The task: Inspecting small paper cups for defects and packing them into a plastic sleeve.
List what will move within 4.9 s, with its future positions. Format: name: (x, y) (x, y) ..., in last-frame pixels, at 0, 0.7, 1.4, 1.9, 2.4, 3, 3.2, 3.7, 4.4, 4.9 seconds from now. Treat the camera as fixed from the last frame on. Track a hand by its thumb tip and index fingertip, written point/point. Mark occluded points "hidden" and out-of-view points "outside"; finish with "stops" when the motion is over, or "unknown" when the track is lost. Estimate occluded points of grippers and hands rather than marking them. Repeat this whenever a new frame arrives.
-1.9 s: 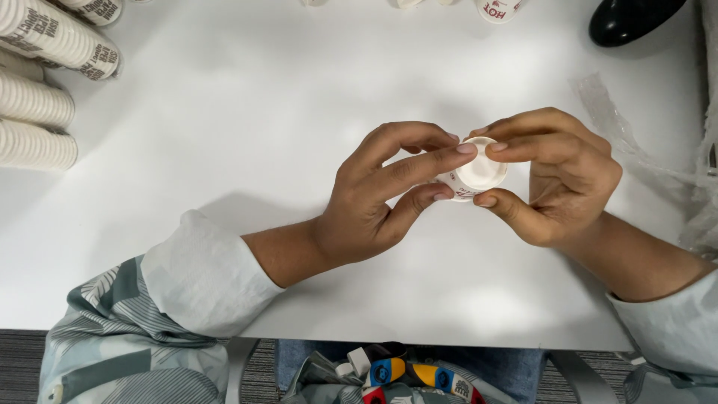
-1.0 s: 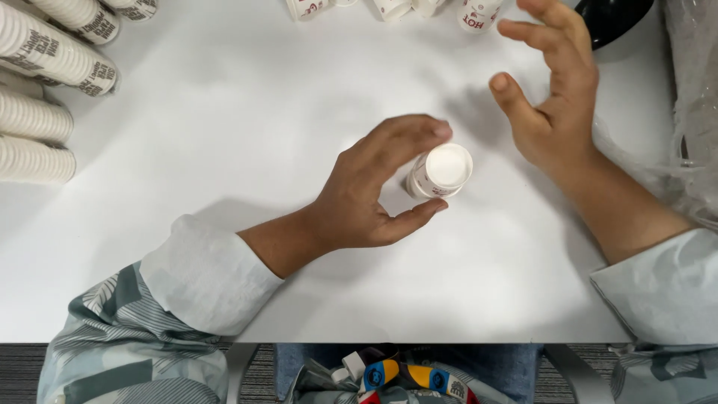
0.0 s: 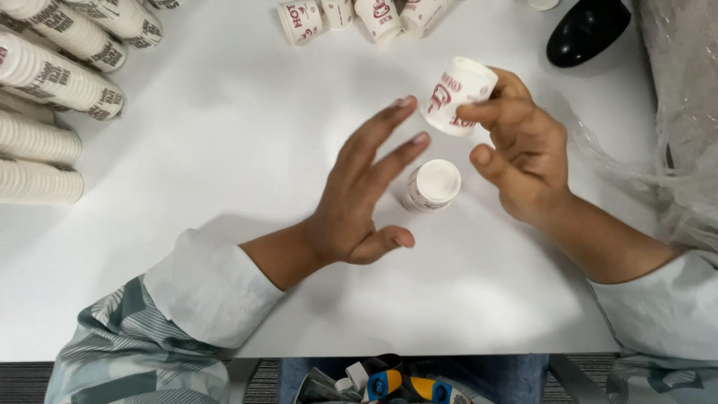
white paper cup with red print: (459, 95) (462, 118) (440, 182) (436, 182) (428, 186) (431, 194) stops
short stack of paper cups: (424, 15) (424, 15) (424, 15) (424, 15) (424, 15) (424, 15) (424, 15) (422, 55) (407, 120) (436, 106)
white paper cup with red print: hidden hidden hidden hidden hidden hidden hidden hidden (407, 93) (387, 67)
left hand: (409, 229)/(414, 127) (420, 278)/(442, 174) (407, 283)/(429, 173) (420, 264)/(432, 163) (419, 208)/(424, 168) (377, 164)/(365, 88) (368, 75)/(338, 40) (412, 94)/(379, 38) (415, 112)/(415, 66) (389, 80)/(372, 31)
right hand: (474, 152)/(466, 111) (485, 142)/(505, 104) (454, 201)/(458, 150) (446, 200)/(455, 151) (439, 214)/(436, 164) (502, 95)/(482, 66) (437, 78)/(456, 43) (450, 49)/(465, 13) (423, 128)/(438, 97) (420, 113)/(467, 37)

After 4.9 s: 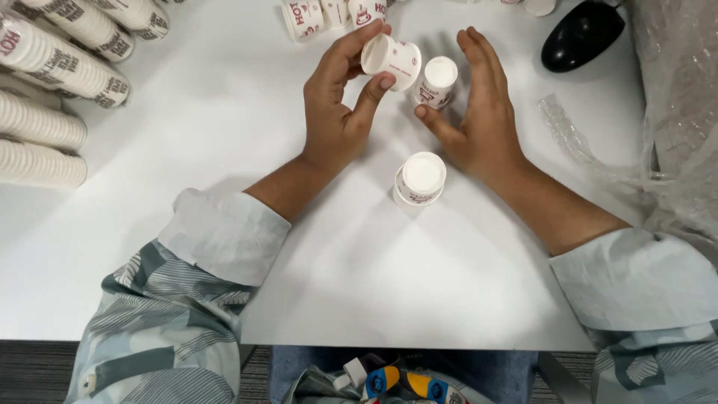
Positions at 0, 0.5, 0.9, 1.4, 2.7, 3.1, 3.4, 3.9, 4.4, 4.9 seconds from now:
short stack of paper cups: (435, 84) (439, 82) (443, 80) (449, 78) (449, 78) (449, 78) (435, 87) (415, 101) (396, 88) (396, 88)
white paper cup with red print: (390, 62) (465, 108) (478, 124) (462, 141) (442, 171) stops
white paper cup with red print: hidden hidden hidden hidden (447, 80) (447, 80) (441, 80) (457, 82) (493, 102) (470, 147)
left hand: (392, 73)/(377, 28) (442, 126)/(449, 97) (462, 144)/(476, 108) (445, 153)/(461, 121) (426, 182)/(431, 170) (420, 114)/(423, 91) (429, 125)/(421, 52) (428, 122)/(419, 78) (415, 92)/(401, 72) (459, 142)/(472, 114)
right hand: (421, 107)/(463, 37) (471, 153)/(498, 114) (482, 173)/(508, 138) (466, 179)/(495, 149) (465, 179)/(460, 170) (461, 105)/(498, 46) (433, 105)/(442, 57) (454, 99)/(471, 62) (501, 124)/(532, 77) (475, 179)/(502, 124)

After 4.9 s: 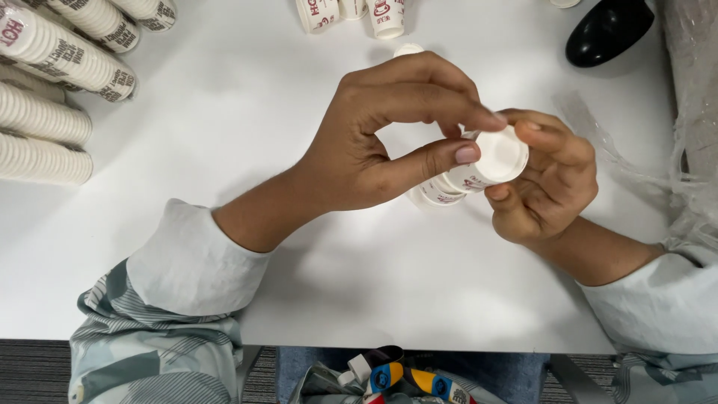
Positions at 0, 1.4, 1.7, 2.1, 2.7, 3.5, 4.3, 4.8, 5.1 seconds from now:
short stack of paper cups: (408, 50) (409, 80) (440, 110) (417, 78) (395, 70) stops
white paper cup with red print: (489, 159) (449, 171) (449, 171) (449, 171) (449, 171) (449, 171) (449, 171) hidden hidden
white paper cup with red print: hidden (412, 76) (443, 107) (486, 78) (513, 117) (497, 137) (505, 134) (499, 154) (499, 157)
white paper cup with red print: hidden hidden hidden (420, 75) (396, 67) stops
left hand: (477, 150)/(494, 117) (423, 104)/(430, 39) (441, 129)/(453, 46) (430, 115)/(426, 18) (485, 172)/(486, 118) (479, 170)/(494, 124) (479, 149)/(493, 96) (464, 170)/(503, 97) (445, 172)/(487, 110)
right hand: (491, 186)/(527, 124) (433, 126)/(439, 67) (425, 136)/(437, 92) (480, 93)/(506, 37) (531, 148)/(557, 92) (517, 167)/(552, 110) (535, 156)/(545, 141) (505, 183)/(533, 160) (517, 180)/(541, 146)

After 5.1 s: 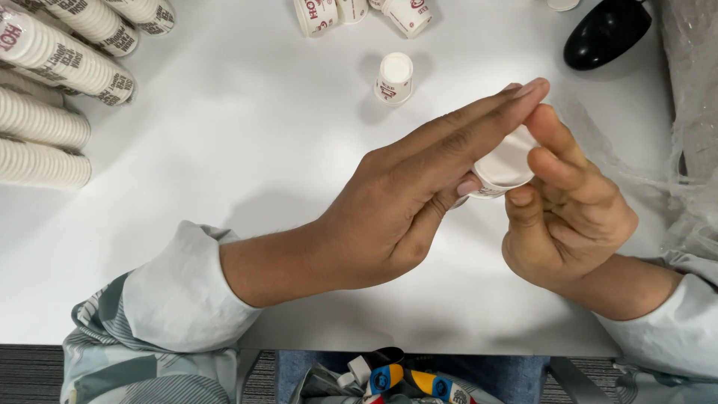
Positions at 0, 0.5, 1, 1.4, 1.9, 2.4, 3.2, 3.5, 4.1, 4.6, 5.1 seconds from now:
short stack of paper cups: (394, 79) (394, 79) (394, 79) (394, 79) (416, 58) (459, 73) hidden hidden hidden hidden hidden
white paper cup with red print: (501, 166) (467, 177) (452, 180) (454, 160) (454, 160) (454, 160) (454, 160) (454, 160) (454, 160) hidden hidden
white paper cup with red print: (395, 75) (395, 75) (395, 75) (395, 75) (415, 55) (454, 71) (420, 10) (481, 93) (498, 132) (498, 134) (468, 156)
left hand: (445, 181)/(490, 121) (434, 186)/(507, 135) (407, 184)/(479, 144) (387, 70)/(404, 5) (419, 86)/(421, 18) (463, 104)/(456, 39) (412, 35)/outside (448, 124)/(490, 35) (448, 138)/(478, 83) (463, 150)/(497, 76) (430, 156)/(512, 85)
right hand: (519, 186)/(545, 153) (480, 190)/(518, 152) (484, 178)/(484, 179) (569, 137)/(533, 97) (469, 96)/(455, 60) (484, 99)/(490, 102) (509, 46)/(530, 41) (489, 165)/(512, 116) (487, 164)/(535, 153) (501, 170)/(537, 142) (477, 179)/(508, 148)

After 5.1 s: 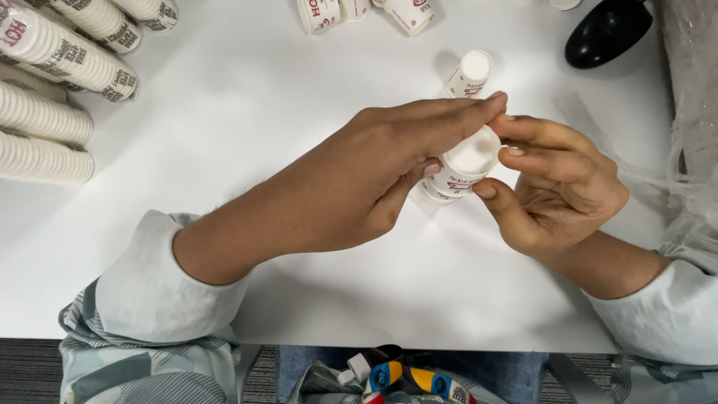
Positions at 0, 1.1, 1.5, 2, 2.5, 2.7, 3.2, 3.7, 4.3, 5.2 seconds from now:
tall stack of paper cups: (436, 192) (444, 180) (443, 190) (443, 190) (443, 190) (443, 190) (443, 188) (447, 191) (447, 186) (461, 142)
white paper cup with red print: (463, 163) (452, 175) (457, 173) (457, 173) hidden hidden hidden hidden hidden hidden
white paper cup with red print: (469, 75) (469, 75) (468, 81) hidden hidden hidden (429, 183) (433, 186) (426, 190) (546, 126)
left hand: (427, 161)/(509, 91) (452, 215)/(482, 152) (455, 200)/(453, 50) (481, 148)/(483, 49) (465, 190)/(485, 107) (461, 197)/(468, 130) (452, 205)/(461, 150) (447, 215)/(463, 154) (447, 220)/(463, 152) outside
right hand: (475, 184)/(506, 152) (453, 111)/(494, 26) (451, 109)/(461, 49) (511, 147)/(545, 60) (499, 168)/(477, 136) (495, 163)/(472, 142) (484, 175)/(465, 168) (434, 209)/(455, 165) (441, 217)/(484, 150) (423, 199)/(422, 153)

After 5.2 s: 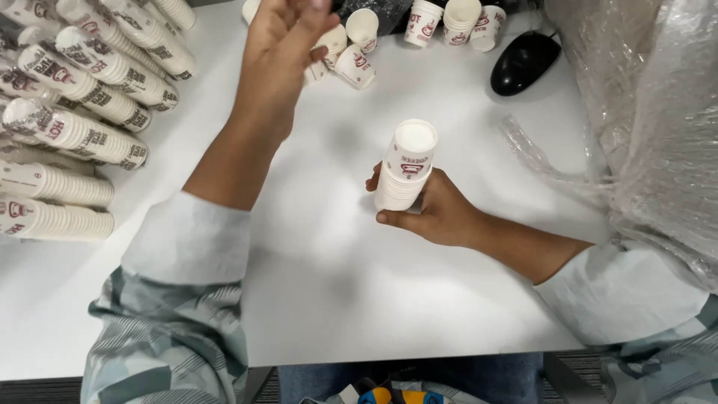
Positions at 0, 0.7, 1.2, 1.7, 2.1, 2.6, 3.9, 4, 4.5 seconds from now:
tall stack of paper cups: (405, 168) (414, 150) (427, 128) (431, 128) (419, 148) (415, 141) (385, 183) stops
white paper cup with red print: (412, 148) (416, 123) (435, 98) (442, 98) (420, 129) (410, 118) (358, 176) (358, 177) (359, 168)
clear printed plastic sleeve: hidden hidden (299, 126) (314, 150) (259, 112) (269, 119) (306, 124) (305, 125) (290, 134)
right hand: (380, 218)/(375, 180) (399, 208)/(392, 164) (413, 189)/(396, 145) (417, 200)/(395, 154) (415, 208)/(395, 167) (416, 198)/(402, 152) (422, 207)/(393, 163) (424, 209)/(394, 163) (422, 205)/(398, 160)

